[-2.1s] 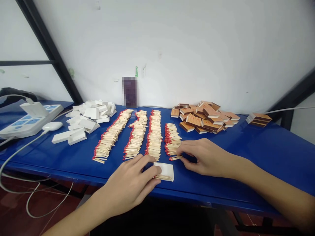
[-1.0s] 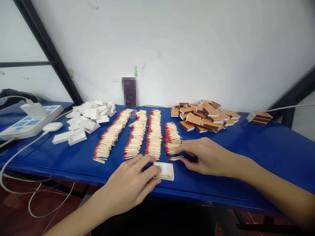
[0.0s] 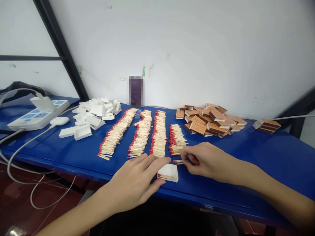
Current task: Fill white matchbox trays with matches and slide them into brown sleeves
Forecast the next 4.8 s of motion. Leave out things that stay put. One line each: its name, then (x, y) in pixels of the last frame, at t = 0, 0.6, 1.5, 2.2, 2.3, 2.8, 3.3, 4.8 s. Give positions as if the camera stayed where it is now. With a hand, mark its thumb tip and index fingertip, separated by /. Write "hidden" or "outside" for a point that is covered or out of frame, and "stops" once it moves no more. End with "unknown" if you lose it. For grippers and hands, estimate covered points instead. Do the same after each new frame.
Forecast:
small bunch of red-tipped matches: (180, 161) (167, 173) (167, 172) hidden hidden hidden hidden hidden
left hand: (163, 178)/(169, 162) (163, 180)/(166, 169) (163, 179)/(168, 162) (163, 180)/(168, 166) (163, 181)/(168, 167) (162, 181)/(167, 168) (162, 181)/(167, 169) (162, 180)/(168, 165)
right hand: (189, 163)/(189, 166) (176, 174)/(177, 174) (183, 168)/(183, 172) (188, 152)/(187, 154) (184, 154)/(182, 155) (182, 158)/(182, 160) (185, 158)/(186, 162) (184, 160)/(179, 159)

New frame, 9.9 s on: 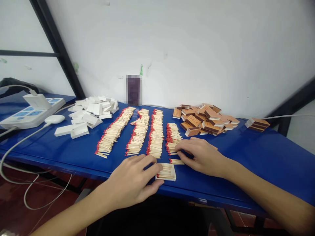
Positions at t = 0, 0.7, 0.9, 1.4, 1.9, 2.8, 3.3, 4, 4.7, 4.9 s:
right hand: (179, 152)/(175, 155) (180, 153)/(176, 156) (180, 152)/(176, 156) (181, 153)/(178, 157) (181, 151)/(174, 153) (180, 154)/(175, 157) (180, 161)/(178, 159) (181, 160)/(180, 161) (180, 161)/(180, 163) (180, 161)/(177, 162)

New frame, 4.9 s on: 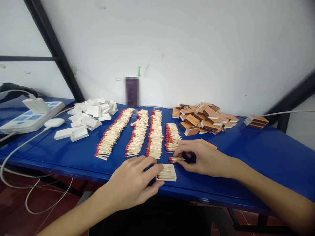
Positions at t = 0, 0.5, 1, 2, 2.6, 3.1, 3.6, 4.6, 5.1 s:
bunch of red-tipped matches: (177, 159) (177, 159) (177, 158) (177, 158) (177, 159) (178, 158) (178, 157) (165, 170) (166, 172)
left hand: (162, 180)/(164, 171) (162, 180)/(165, 171) (162, 181)/(163, 171) (161, 180)/(163, 171) (162, 180)/(163, 172) (162, 180)/(163, 172) (162, 181)/(164, 171) (163, 180)/(162, 164) (163, 181)/(163, 170)
right hand: (180, 161)/(177, 162) (181, 159)/(176, 163) (181, 158)/(175, 162) (180, 157)/(174, 162) (180, 157)/(174, 162) (182, 158)/(175, 162) (180, 156)/(175, 160) (168, 169)/(160, 173) (177, 165)/(170, 166)

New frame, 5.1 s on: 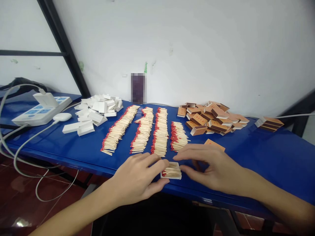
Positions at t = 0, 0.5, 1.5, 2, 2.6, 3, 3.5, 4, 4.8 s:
red-tipped match: hidden (181, 156) (182, 160) (189, 164) (174, 165) (172, 170) hidden hidden hidden
left hand: (167, 179)/(168, 168) (166, 177)/(171, 168) (157, 177)/(178, 174) (160, 176)/(181, 170) (166, 173)/(168, 160) (165, 179)/(170, 160) (166, 179)/(169, 166) (164, 175)/(171, 166) (166, 179)/(170, 166)
right hand: (182, 164)/(175, 164) (187, 156)/(180, 156) (186, 161)/(189, 163) (194, 166)/(198, 169) (177, 167)/(180, 169) (176, 173)/(178, 174) (178, 173)/(177, 176) (185, 150)/(184, 153) (182, 152)/(180, 152)

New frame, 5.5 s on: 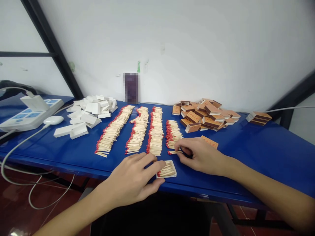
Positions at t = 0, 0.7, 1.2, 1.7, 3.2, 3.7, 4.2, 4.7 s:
right hand: (181, 153)/(179, 156) (177, 149)/(179, 154) (178, 151)/(178, 155) (178, 152)/(179, 157) (178, 148)/(172, 150) stops

